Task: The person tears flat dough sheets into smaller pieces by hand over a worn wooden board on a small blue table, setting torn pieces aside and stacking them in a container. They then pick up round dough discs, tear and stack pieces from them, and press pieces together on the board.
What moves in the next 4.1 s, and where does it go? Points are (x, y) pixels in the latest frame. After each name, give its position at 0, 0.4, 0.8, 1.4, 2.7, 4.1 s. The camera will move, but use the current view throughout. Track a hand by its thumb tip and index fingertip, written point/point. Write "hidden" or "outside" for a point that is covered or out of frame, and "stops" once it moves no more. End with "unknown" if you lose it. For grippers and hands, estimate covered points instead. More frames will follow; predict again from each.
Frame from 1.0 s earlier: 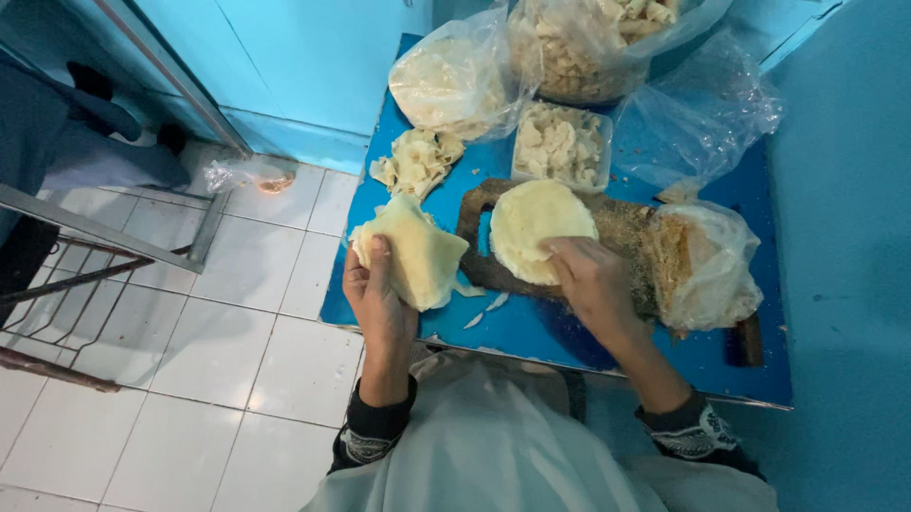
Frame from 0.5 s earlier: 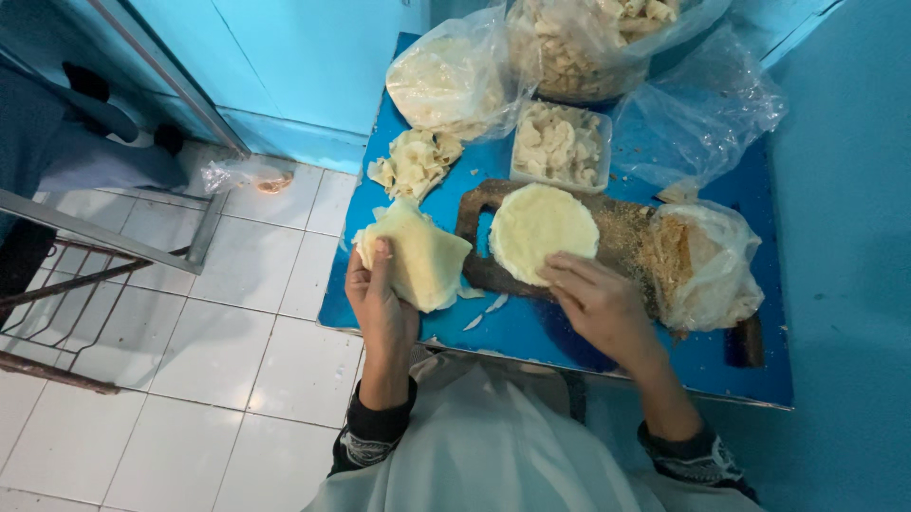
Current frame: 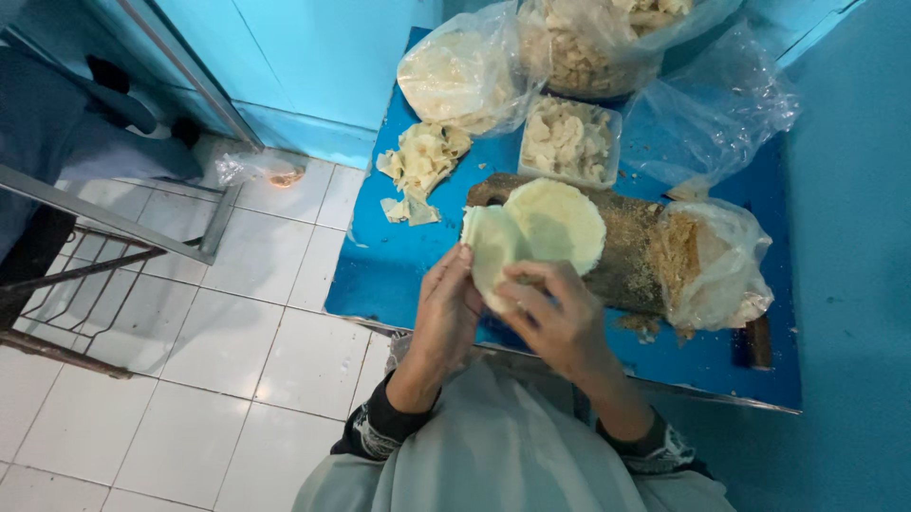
bunch of pale yellow dough sheets: (497, 253) (522, 264) (528, 265) (526, 272) (510, 284) (500, 301)
round pale dough sheet: hidden hidden hidden hidden (534, 276) (542, 293)
left hand: (463, 247)/(489, 230) (515, 284)/(503, 268) (516, 283)/(519, 282) (513, 287)/(522, 289) (515, 297)/(518, 285) (490, 287)/(489, 277)
right hand: (508, 311)/(513, 284) (536, 286)/(532, 275) (527, 297)/(528, 289) (527, 296)/(535, 287) (543, 299)/(564, 294) (564, 282)/(563, 256)

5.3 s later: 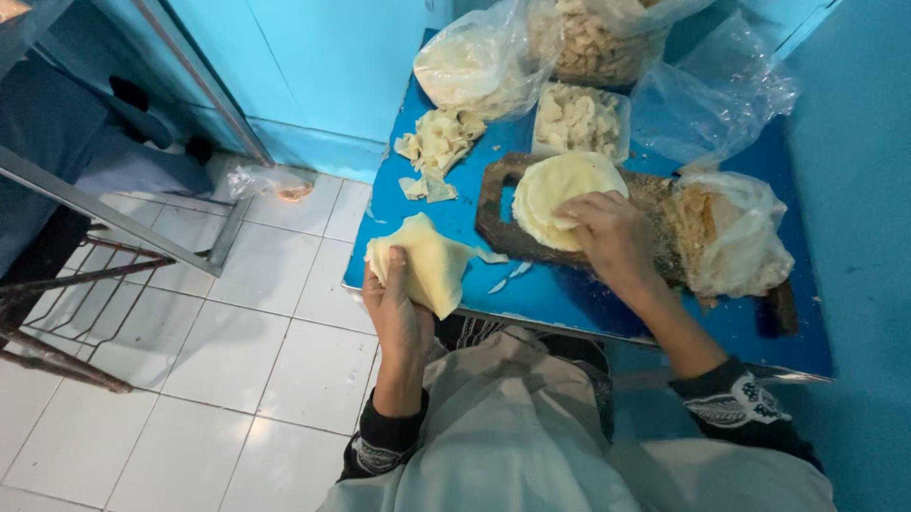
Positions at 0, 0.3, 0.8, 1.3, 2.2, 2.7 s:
bunch of pale yellow dough sheets: (421, 265) (425, 265) (479, 270) (520, 270) (519, 274) (464, 270)
thin whitish dough sheet: hidden hidden hidden hidden (540, 281) (581, 284)
left hand: (393, 250)/(397, 238) (397, 251)/(401, 239) (458, 270)/(469, 249) (514, 290)/(505, 266) (513, 292)/(519, 278) (437, 267)/(446, 253)
right hand: (575, 226)/(559, 213) (557, 221)/(553, 207) (520, 307)/(525, 269) (536, 296)/(534, 280) (559, 289)/(556, 280) (621, 251)/(619, 249)

